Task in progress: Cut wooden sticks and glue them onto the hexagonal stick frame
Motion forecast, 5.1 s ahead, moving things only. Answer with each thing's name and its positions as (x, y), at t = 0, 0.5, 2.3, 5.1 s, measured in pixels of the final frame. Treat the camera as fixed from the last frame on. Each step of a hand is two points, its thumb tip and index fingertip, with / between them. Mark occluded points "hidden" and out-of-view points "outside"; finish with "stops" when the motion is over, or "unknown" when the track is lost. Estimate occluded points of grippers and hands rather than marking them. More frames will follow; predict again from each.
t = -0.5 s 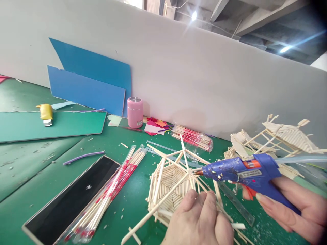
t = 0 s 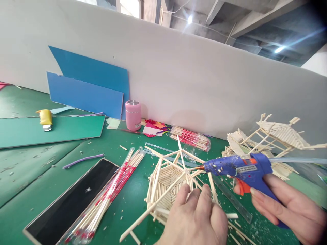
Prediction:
blue hot glue gun: hidden (237, 175) hidden outside
wooden stick: (231, 216) (229, 213) (226, 212) outside
left hand: (211, 203)/(214, 216) (211, 206)/(215, 210) (207, 201)/(213, 208) outside

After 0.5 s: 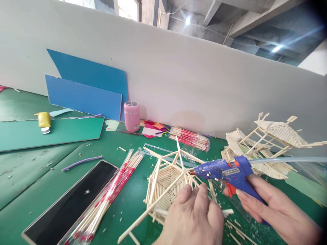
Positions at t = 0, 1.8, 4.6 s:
blue hot glue gun: (234, 175) hidden outside
wooden stick: (227, 212) (224, 211) outside
left hand: (209, 206)/(213, 209) (205, 201)/(211, 208) outside

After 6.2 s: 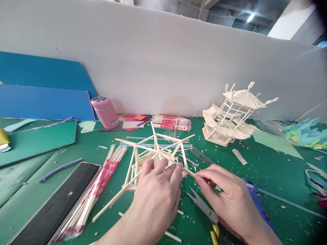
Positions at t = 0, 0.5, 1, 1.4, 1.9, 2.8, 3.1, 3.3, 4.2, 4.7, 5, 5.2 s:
left hand: (177, 179)/(184, 168) (177, 179)/(184, 168) (179, 184)/(190, 171) (178, 183)/(188, 169) (178, 180)/(186, 169) (178, 180)/(185, 171) (176, 182)/(189, 167) (176, 182)/(190, 167) (178, 182)/(188, 165) (179, 181)/(186, 169) stops
right hand: (200, 180)/(195, 182) (199, 180)/(194, 181) (212, 177)/(203, 169) (202, 182)/(199, 176) (201, 181)/(200, 183) (202, 181)/(200, 183) (213, 177)/(204, 173) (221, 174)/(206, 173) (203, 180)/(200, 172) (201, 183)/(197, 179) stops

